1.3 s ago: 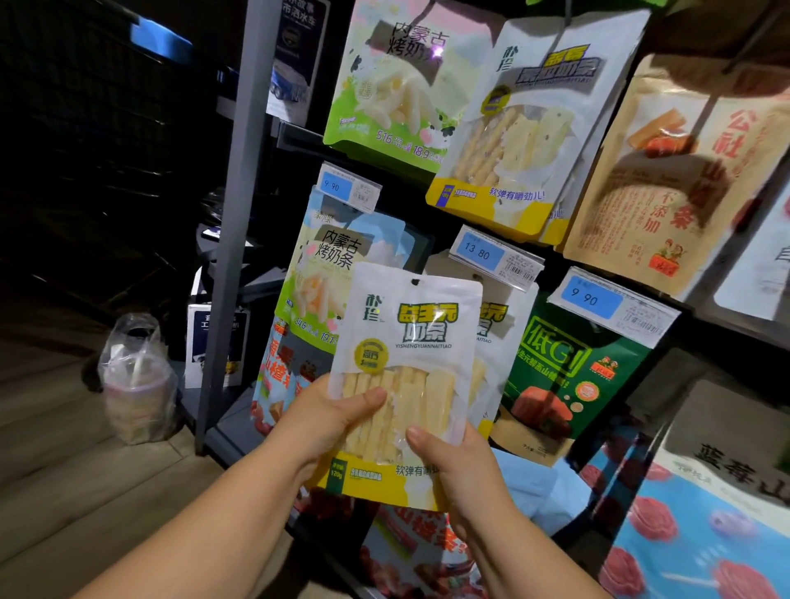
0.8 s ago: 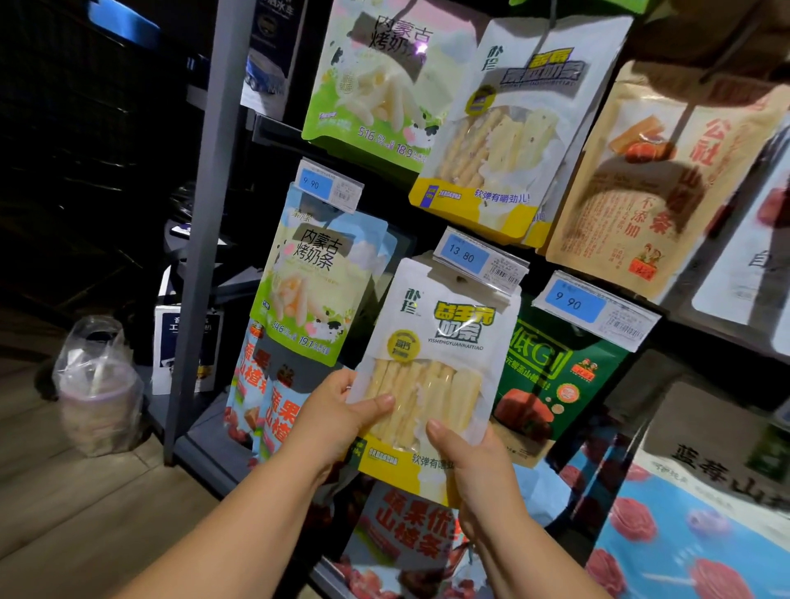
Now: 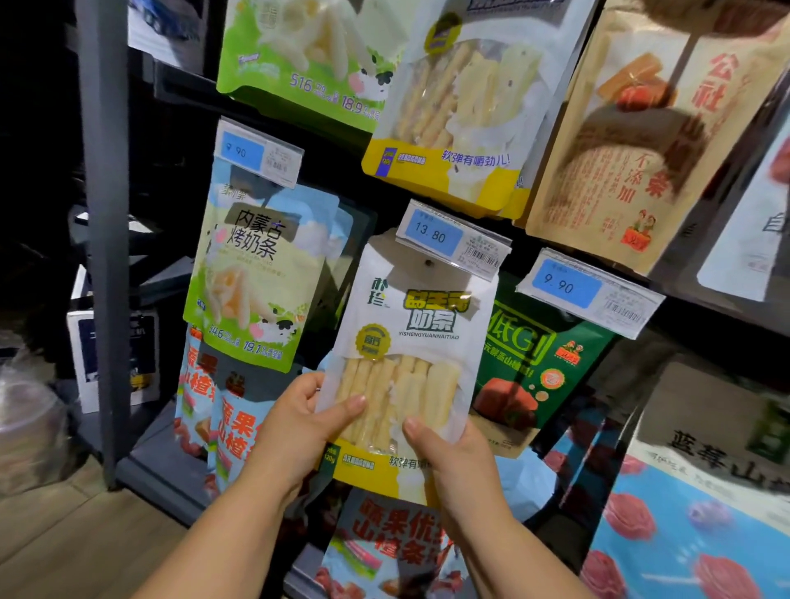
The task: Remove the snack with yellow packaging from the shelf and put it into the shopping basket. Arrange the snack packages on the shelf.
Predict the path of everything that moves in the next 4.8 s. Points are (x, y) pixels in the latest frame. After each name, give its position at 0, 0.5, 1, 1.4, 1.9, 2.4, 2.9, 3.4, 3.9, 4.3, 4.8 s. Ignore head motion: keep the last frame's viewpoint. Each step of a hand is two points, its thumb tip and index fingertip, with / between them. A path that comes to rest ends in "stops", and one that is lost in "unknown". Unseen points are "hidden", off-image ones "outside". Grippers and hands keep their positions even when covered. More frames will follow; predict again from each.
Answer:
white and yellow milk stick pouch: (405, 368) (411, 359) (406, 355) (419, 363) (416, 341) (416, 341) (416, 341) (416, 341) hidden hidden hidden
left hand: (372, 401)/(354, 383) (370, 379)/(357, 371) (394, 345)/(369, 305) (409, 315)/(388, 290) outside outside outside outside outside unknown
right hand: (401, 428)/(409, 400) (437, 390)/(445, 398) (436, 373)/(449, 391) (530, 381)/(554, 368) outside outside outside outside outside outside unknown

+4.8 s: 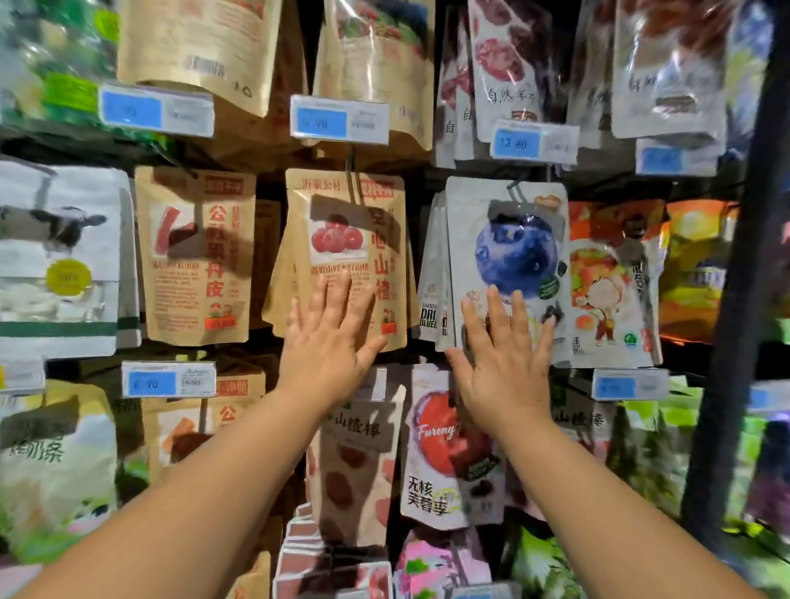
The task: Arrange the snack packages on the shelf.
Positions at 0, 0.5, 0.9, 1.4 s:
left hand: (381, 331)/(366, 277) (428, 326)/(403, 271) (484, 339)/(474, 306) (504, 325)/(481, 304)
right hand: (450, 345)/(468, 299) (482, 343)/(483, 296) (507, 337)/(514, 286) (557, 299)/(553, 271)

